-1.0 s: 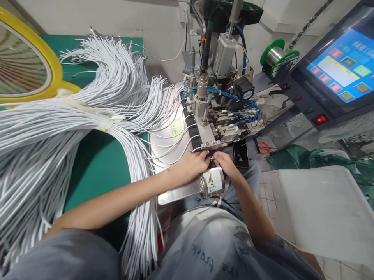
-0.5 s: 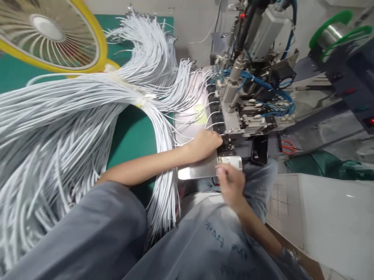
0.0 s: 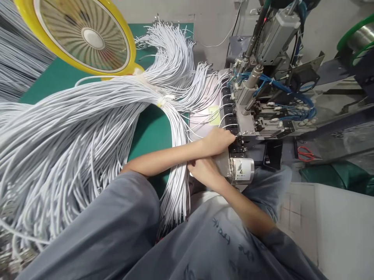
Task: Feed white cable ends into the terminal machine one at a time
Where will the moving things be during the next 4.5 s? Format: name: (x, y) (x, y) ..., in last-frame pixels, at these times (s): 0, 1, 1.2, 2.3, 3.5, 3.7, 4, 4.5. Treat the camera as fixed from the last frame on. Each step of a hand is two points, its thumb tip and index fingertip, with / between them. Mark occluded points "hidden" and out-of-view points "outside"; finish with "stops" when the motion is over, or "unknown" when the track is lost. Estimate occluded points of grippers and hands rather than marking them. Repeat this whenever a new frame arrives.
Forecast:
white cable: (227, 132) (229, 131) (226, 124) stops
white cable: (189, 166) (202, 158) (228, 164) (247, 143) (243, 144) stops
left hand: (224, 138)/(225, 142) (236, 144)/(229, 143) (250, 155)/(241, 156) (246, 143)/(249, 147) (235, 147)/(238, 147) stops
right hand: (190, 162)/(189, 158) (206, 160)/(210, 164) (227, 164)/(231, 172) (254, 142)/(249, 144) (254, 146)/(249, 147) (251, 147)/(247, 148) (248, 146)/(246, 149) (247, 144)/(246, 147)

